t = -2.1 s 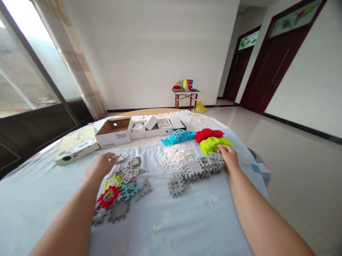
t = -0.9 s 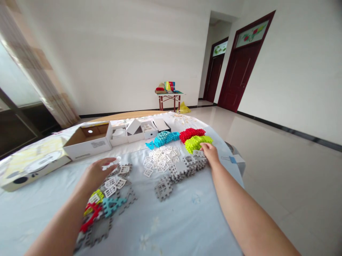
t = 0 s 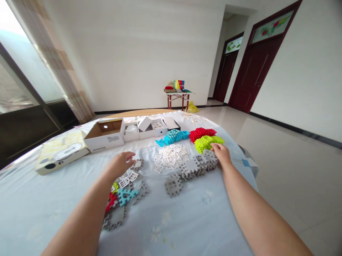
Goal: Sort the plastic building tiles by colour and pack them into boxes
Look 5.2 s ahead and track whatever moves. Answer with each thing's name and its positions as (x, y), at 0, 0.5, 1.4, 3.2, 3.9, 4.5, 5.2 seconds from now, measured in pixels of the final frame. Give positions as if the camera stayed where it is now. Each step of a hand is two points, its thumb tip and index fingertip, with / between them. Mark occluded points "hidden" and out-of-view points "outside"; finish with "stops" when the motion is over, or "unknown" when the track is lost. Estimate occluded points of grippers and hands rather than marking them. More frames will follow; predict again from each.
grey square frame tile: (138, 165) (138, 165) (138, 165) (138, 165) (138, 165) (137, 165) (163, 161)
left hand: (135, 161)/(135, 156) (134, 165)/(136, 161) (153, 158)/(151, 153) (137, 155)/(134, 154) (133, 152)/(131, 152) (144, 166)/(141, 163) (158, 161)/(157, 156)
right hand: (212, 144)/(211, 146) (213, 145)/(211, 146) (214, 143)/(212, 144) (215, 149)/(214, 152) (219, 147)/(216, 149) (221, 149)/(220, 152) (220, 148)/(218, 152)

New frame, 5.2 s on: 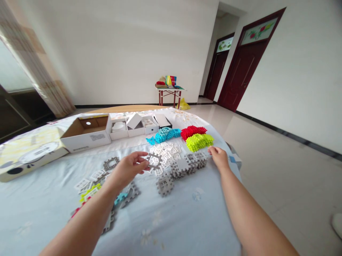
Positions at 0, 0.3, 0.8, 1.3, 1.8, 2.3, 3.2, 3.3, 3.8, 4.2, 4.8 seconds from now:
grey square frame tile: (154, 161) (161, 176) (165, 183) (165, 183) (165, 183) (165, 183) (165, 183) (165, 183) hidden hidden hidden
grey square frame tile: (111, 164) (111, 164) (111, 164) (111, 164) (112, 163) (130, 158) (131, 162) (137, 163) (163, 179) (165, 182) (165, 182)
left hand: (149, 161)/(148, 156) (157, 178)/(155, 170) (157, 186)/(157, 179) (107, 171)/(108, 169) (113, 168)/(114, 165) (126, 156)/(128, 159) (134, 165)/(128, 159) (140, 167)/(134, 157) (166, 185)/(164, 171) (139, 168)/(136, 162) (123, 180)/(123, 176)

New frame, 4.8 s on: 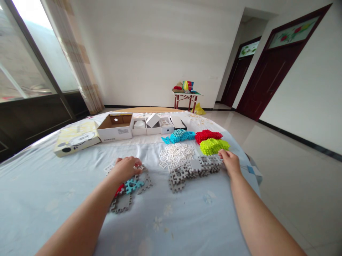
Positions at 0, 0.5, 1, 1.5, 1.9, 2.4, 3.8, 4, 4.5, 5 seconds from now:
white lattice tile: (139, 168) (139, 156) (165, 156) hidden hidden hidden hidden hidden hidden hidden
grey toothed tile: hidden (141, 170) (141, 170) (141, 170) (141, 170) (144, 164) (176, 177) hidden hidden hidden
grey open triangle tile: hidden hidden hidden (143, 177) (143, 177) (143, 177) (147, 168) (157, 179) (171, 183) (167, 187)
left hand: (141, 170)/(141, 167) (142, 155)/(142, 157) (162, 156)/(163, 150) (135, 153)/(134, 153) (143, 167)/(144, 162) (146, 167)/(148, 154) (148, 172)/(150, 167) (155, 185)/(163, 180) (177, 183)/(179, 166) (176, 186)/(178, 171)

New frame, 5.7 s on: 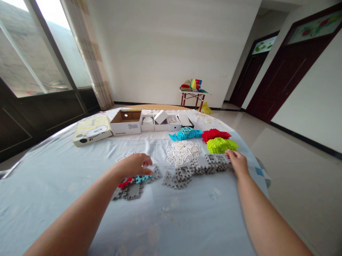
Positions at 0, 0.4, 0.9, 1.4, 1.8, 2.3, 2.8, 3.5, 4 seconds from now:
blue triangle tile: (141, 178) (146, 171) (149, 161) (150, 158) (157, 149) (174, 134) (175, 135) hidden hidden
left hand: (152, 172)/(151, 167) (146, 175)/(149, 171) (146, 164)/(154, 156) (153, 165)/(150, 155) (159, 155)/(155, 147) (174, 138)/(172, 131) (166, 135)/(163, 132) (128, 152)/(128, 152) (130, 154)/(128, 154)

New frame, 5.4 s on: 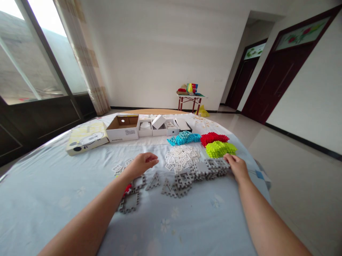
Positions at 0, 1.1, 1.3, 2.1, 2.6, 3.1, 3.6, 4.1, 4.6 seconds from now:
grey solid triangle tile: (154, 182) (154, 187) (156, 186) (168, 184) (168, 186) (168, 186) (168, 186) hidden hidden
grey square frame tile: (139, 182) (139, 182) (139, 182) (139, 182) (139, 182) (144, 178) (152, 180) (175, 175) (182, 177)
left hand: (159, 161)/(158, 160) (155, 180)/(154, 180) (156, 182)/(157, 177) (169, 181)/(170, 177) (143, 181)/(143, 174) (147, 186)/(150, 173) (150, 189)/(153, 174) (180, 182)/(179, 165) (156, 155)/(153, 151)

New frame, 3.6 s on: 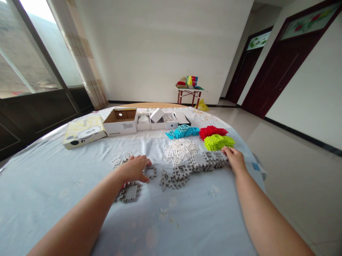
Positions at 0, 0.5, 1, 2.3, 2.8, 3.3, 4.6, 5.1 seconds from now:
grey square frame tile: (150, 172) (173, 167) (179, 170) hidden hidden hidden hidden hidden
white lattice tile: (138, 162) (138, 162) (138, 162) (149, 159) (169, 156) hidden hidden hidden
white lattice tile: (137, 155) (137, 155) hidden hidden hidden (135, 155) (167, 146) (173, 150)
left hand: (148, 181)/(151, 167) (177, 174)/(177, 158) (153, 149)/(150, 144) (153, 156)/(153, 160) (153, 150)/(153, 147) (138, 156)/(136, 154) (169, 147)/(169, 148) (135, 149)/(135, 148)

